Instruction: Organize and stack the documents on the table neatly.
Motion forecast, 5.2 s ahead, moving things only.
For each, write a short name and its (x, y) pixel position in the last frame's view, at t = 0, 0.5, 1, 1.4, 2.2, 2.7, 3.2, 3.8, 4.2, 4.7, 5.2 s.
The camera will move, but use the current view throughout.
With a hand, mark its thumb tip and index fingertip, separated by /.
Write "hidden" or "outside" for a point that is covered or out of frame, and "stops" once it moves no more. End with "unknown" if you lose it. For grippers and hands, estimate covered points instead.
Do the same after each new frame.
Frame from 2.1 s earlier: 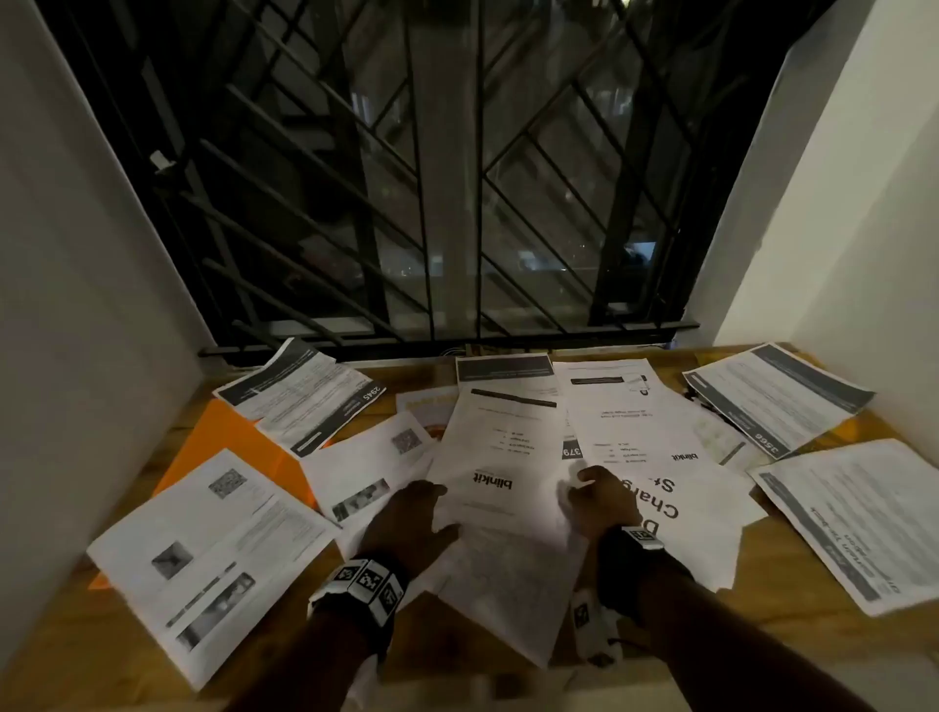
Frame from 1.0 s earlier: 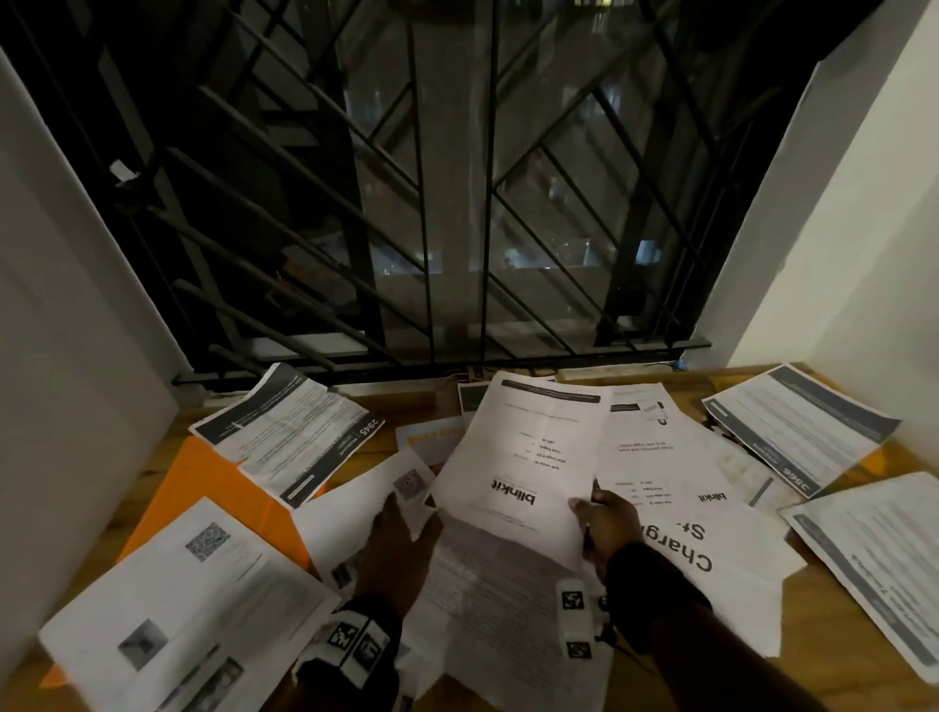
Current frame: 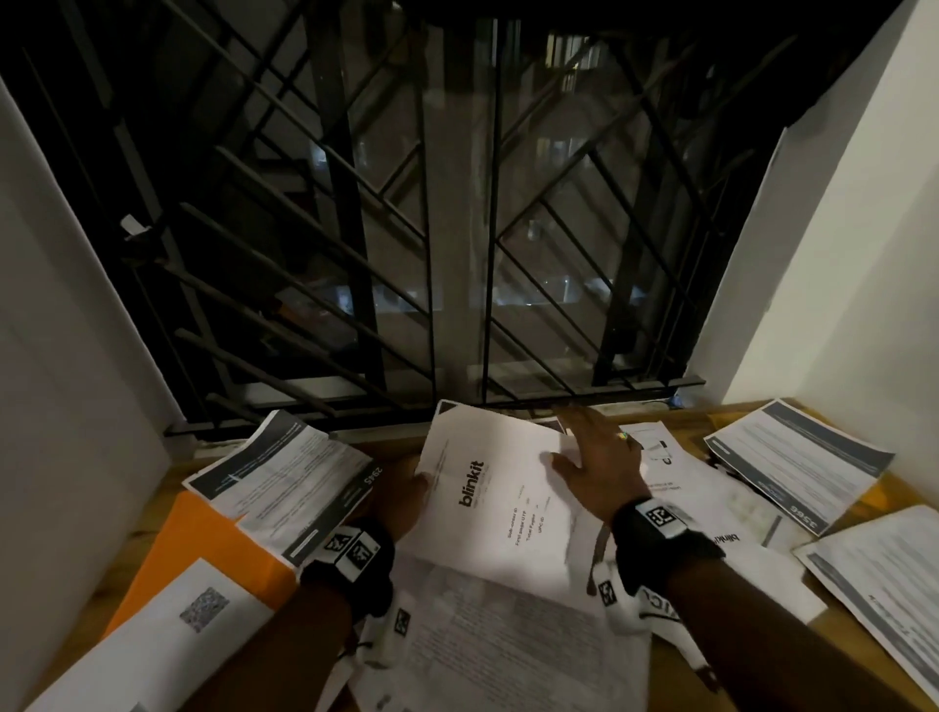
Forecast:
blinkit cover sheet with large logo: (502, 502) (522, 486) (520, 521) (509, 517) (506, 518) (471, 520) (446, 530) (435, 538) (444, 542) (461, 532) hidden
blinkit sheet with bag illustration: (682, 484) (682, 484) (682, 484) (662, 489) (683, 514) (667, 545) (686, 564) (628, 549) (647, 565) (573, 504) (492, 528)
left hand: (429, 475)/(440, 451) (437, 468)/(436, 456) (482, 516)/(466, 486) (471, 521)/(467, 498) (468, 519)/(463, 496) (434, 521)/(426, 493) (403, 531)/(396, 511) (390, 538)/(377, 512) (395, 540)/(385, 518) (428, 518)/(423, 492) (449, 526)/(434, 492)
right hand: (551, 454)/(558, 414) (581, 460)/(580, 467) (673, 518)/(670, 522) (700, 533)/(750, 527) (724, 594)/(728, 597) (646, 552)/(618, 521) (613, 553)/(576, 530) (575, 485)/(568, 463) (632, 497)/(628, 488) (582, 441)/(585, 434) (519, 467)/(530, 461)

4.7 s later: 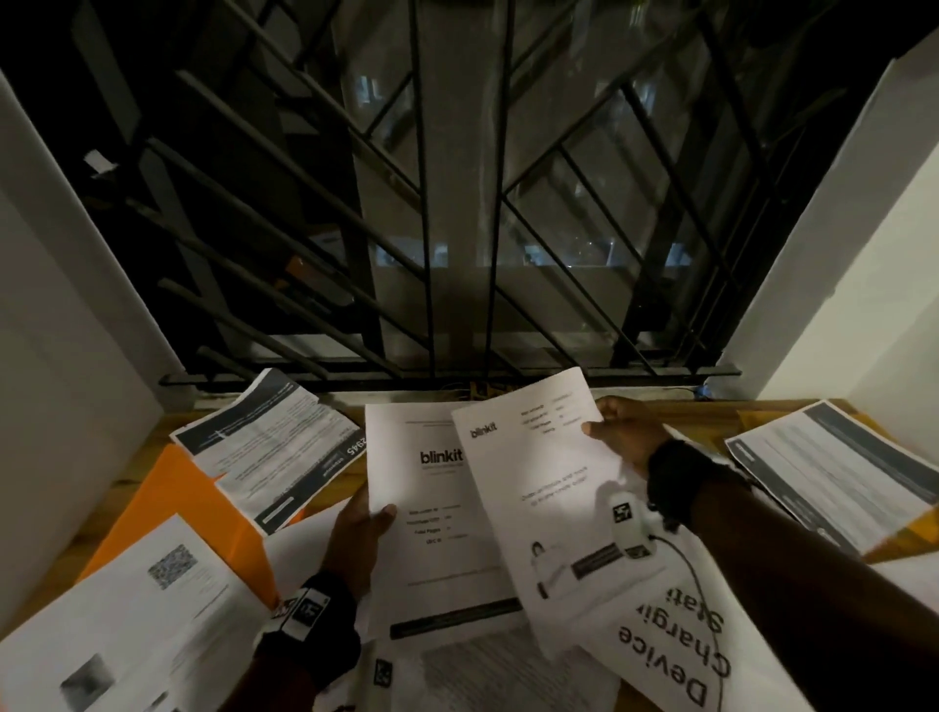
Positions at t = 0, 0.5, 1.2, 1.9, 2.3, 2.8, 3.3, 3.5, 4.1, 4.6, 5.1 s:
blinkit sheet with bag illustration: (558, 506) (463, 528) (382, 484) (428, 501) (442, 536) (445, 543) (448, 564) (452, 569) (456, 534) (470, 487) hidden
sheet with QR code, wide and small photos: (139, 631) (139, 631) (139, 631) (174, 680) (171, 667) (154, 678) (287, 600) (309, 639) (356, 590) (390, 572) (438, 483)
left hand: (397, 504)/(396, 474) (416, 516)/(406, 477) (315, 523)/(316, 487) (213, 688)/(250, 586) (213, 689)/(271, 594) (232, 636)/(269, 596) (264, 495)/(271, 468) (263, 566)/(273, 519) (291, 525)/(298, 502) (329, 525)/(335, 503) (352, 469)/(349, 436)
right hand: (580, 434)/(585, 427) (506, 457)/(520, 451) (426, 504)/(431, 472) (442, 547)/(462, 510) (459, 574)/(477, 543) (462, 586)/(478, 555) (463, 601)/(474, 575) (468, 603)/(474, 579) (445, 585)/(443, 555) (438, 568)/(434, 538) (501, 496)/(500, 468)

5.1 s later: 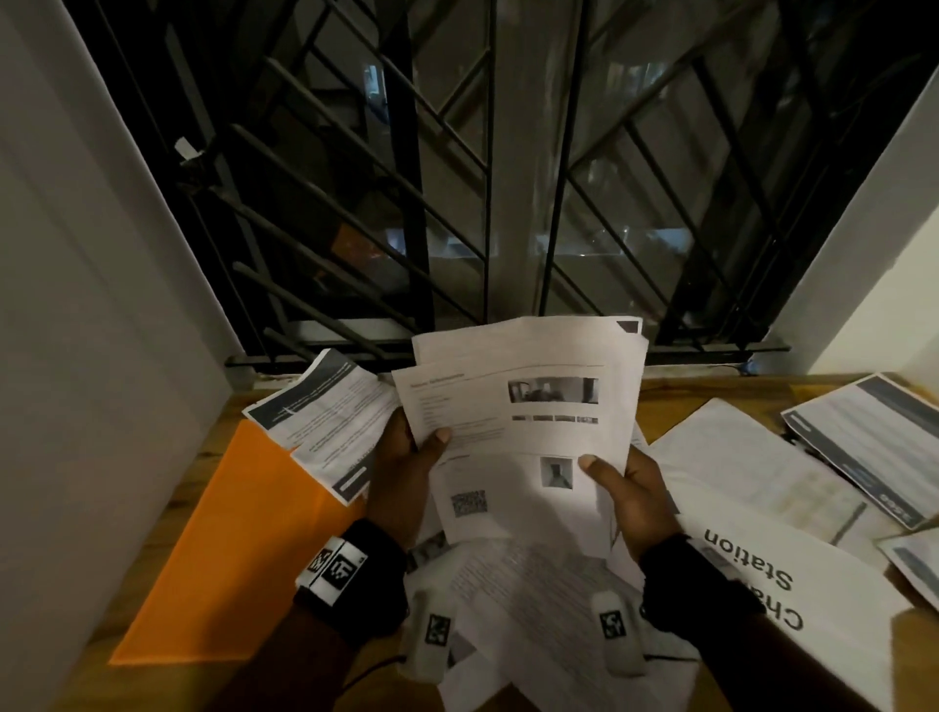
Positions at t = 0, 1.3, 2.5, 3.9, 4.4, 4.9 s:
sheet with QR code, wide and small photos: (516, 448) (684, 488) (630, 528) (599, 422) hidden hidden
sheet with dense text table: (536, 617) (536, 617) (526, 597) (512, 533) (475, 437) (473, 449)
left hand: (447, 431)/(441, 400) (519, 596)/(446, 527) (490, 573)/(489, 538) (452, 524)/(453, 495) (415, 442)/(401, 406) (420, 447)/(411, 422)
right hand: (584, 457)/(583, 431) (701, 506)/(704, 482) (655, 534)/(648, 518) (579, 474)/(568, 460) (528, 440)/(519, 419) (515, 452)/(513, 439)

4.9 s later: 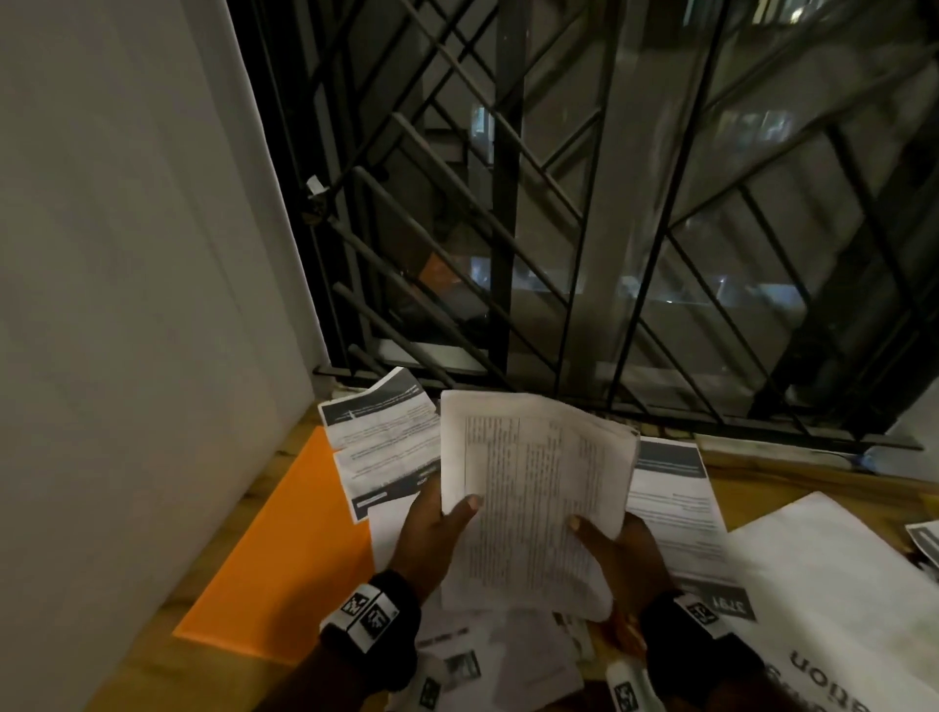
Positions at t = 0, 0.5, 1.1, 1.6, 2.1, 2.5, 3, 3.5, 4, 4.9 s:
sheet with dense text table: (531, 502) (639, 533) (678, 618) (676, 633) (732, 704) (731, 704) (698, 650) hidden hidden hidden
sheet with QR code and two wide photos: (484, 646) (484, 646) (484, 646) (484, 646) (467, 644) (491, 593) (550, 575) (580, 525) (572, 496) (592, 550)
left hand: (478, 491)/(473, 463) (437, 555)/(405, 483) (414, 554)/(408, 491) (406, 578)/(400, 509) (471, 628)/(525, 563) (510, 514)/(523, 502) (513, 511)/(523, 497) (508, 485)/(516, 470) (488, 490)/(501, 479) (366, 520)/(377, 478)
right hand: (575, 515)/(574, 500) (669, 548)/(679, 531) (704, 649)/(726, 642) (704, 665)/(724, 661) outside outside (699, 647)/(699, 632) (616, 559)/(618, 529) (592, 523)/(597, 504) (614, 560)/(619, 551)

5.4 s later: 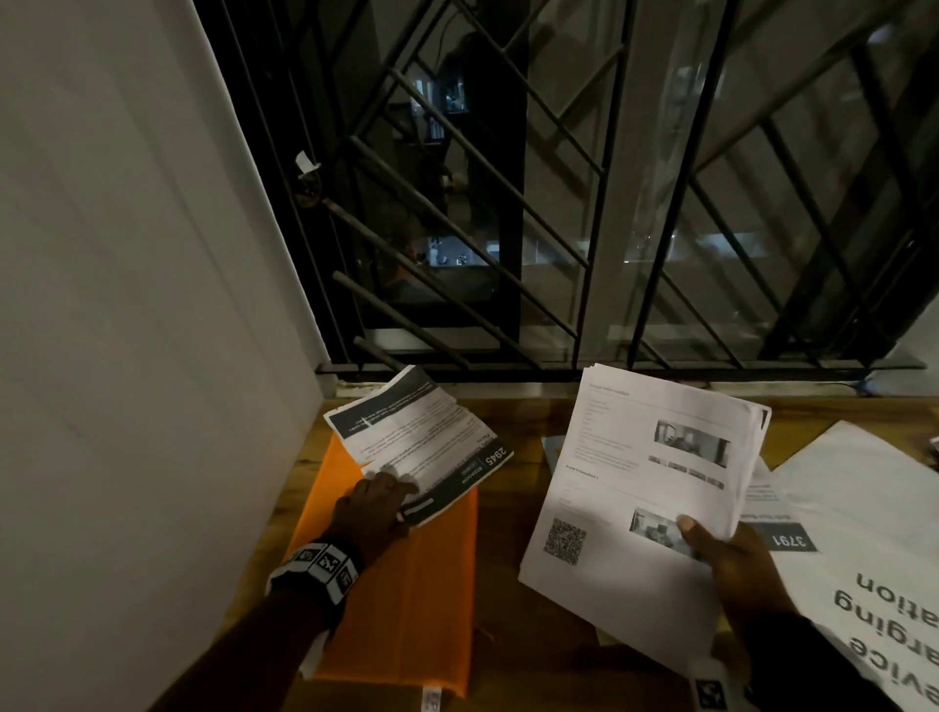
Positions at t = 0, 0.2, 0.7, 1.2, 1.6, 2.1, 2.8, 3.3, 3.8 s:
sheet with QR code and two wide photos: (643, 506) (640, 509) (662, 519) (777, 526) (763, 516) (713, 513) (661, 460) hidden hidden
dark-banded sheet numbered 2945: (418, 443) (415, 442) (454, 534) (518, 610) (519, 601) (490, 600) (566, 550) (636, 487) (690, 492)
left hand: (413, 526)/(417, 484) (398, 506)/(410, 485) (520, 546)/(509, 548) (511, 526)/(454, 485) (499, 534)/(456, 491) (435, 530)/(419, 527) (485, 490)/(486, 478) (536, 456)/(536, 440) (607, 482)/(565, 445)
right hand: (686, 516)/(686, 507) (679, 517)/(680, 512) (702, 524)/(703, 508) (817, 535)/(807, 520) (806, 523)/(793, 512) (750, 512)/(741, 494) (651, 497)/(638, 489) (665, 488)/(652, 470) (695, 489)/(680, 457)

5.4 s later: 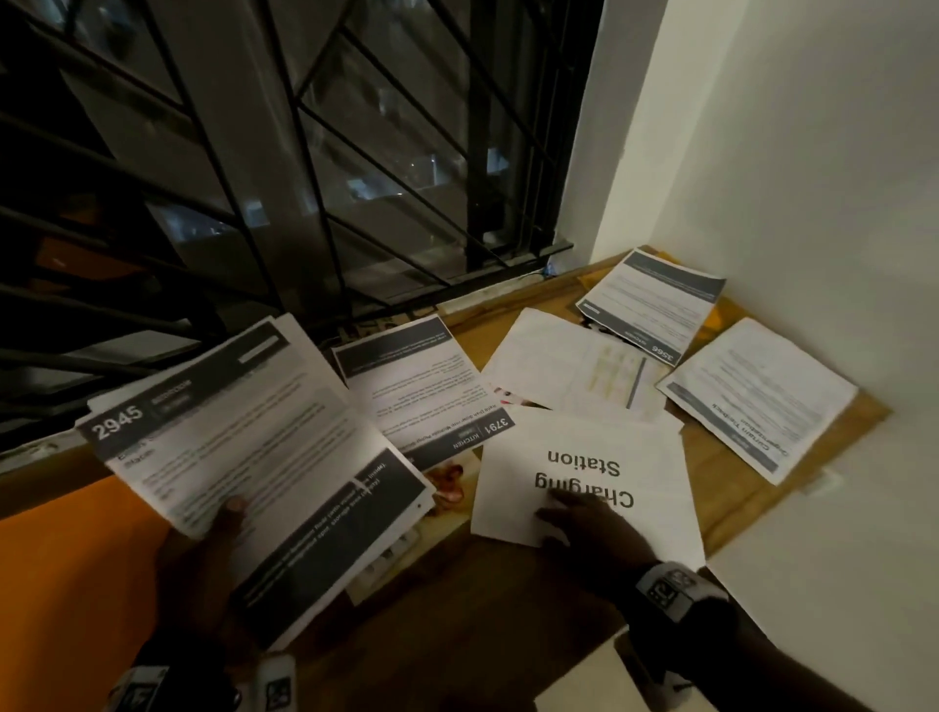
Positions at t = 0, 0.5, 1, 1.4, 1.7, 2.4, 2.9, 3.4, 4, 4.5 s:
dark-banded sheet numbered 2945: (264, 477) (341, 498) (349, 509) (362, 515) (327, 533) hidden hidden hidden hidden hidden
Device Charging Station sign: (587, 484) (583, 527) (608, 528) (519, 483) (410, 463) (341, 457) (353, 474) (364, 460) (532, 463) (611, 443)
left hand: (72, 524)/(47, 502) (333, 511)/(308, 477) (316, 506)/(289, 492) (326, 513)/(306, 500) (327, 504)/(317, 497) (327, 504)/(321, 473) (340, 500)/(328, 477) (347, 509)/(340, 487) (395, 494)/(410, 475) (395, 486)/(399, 454)
right hand: (540, 536)/(530, 509) (567, 481)/(587, 433) (625, 462)/(612, 437) (549, 413)/(544, 410) (452, 405)/(449, 402) (413, 420)/(403, 392) (411, 446)/(412, 410) (424, 463)/(429, 417) (582, 486)/(576, 487) (651, 480)/(649, 480)

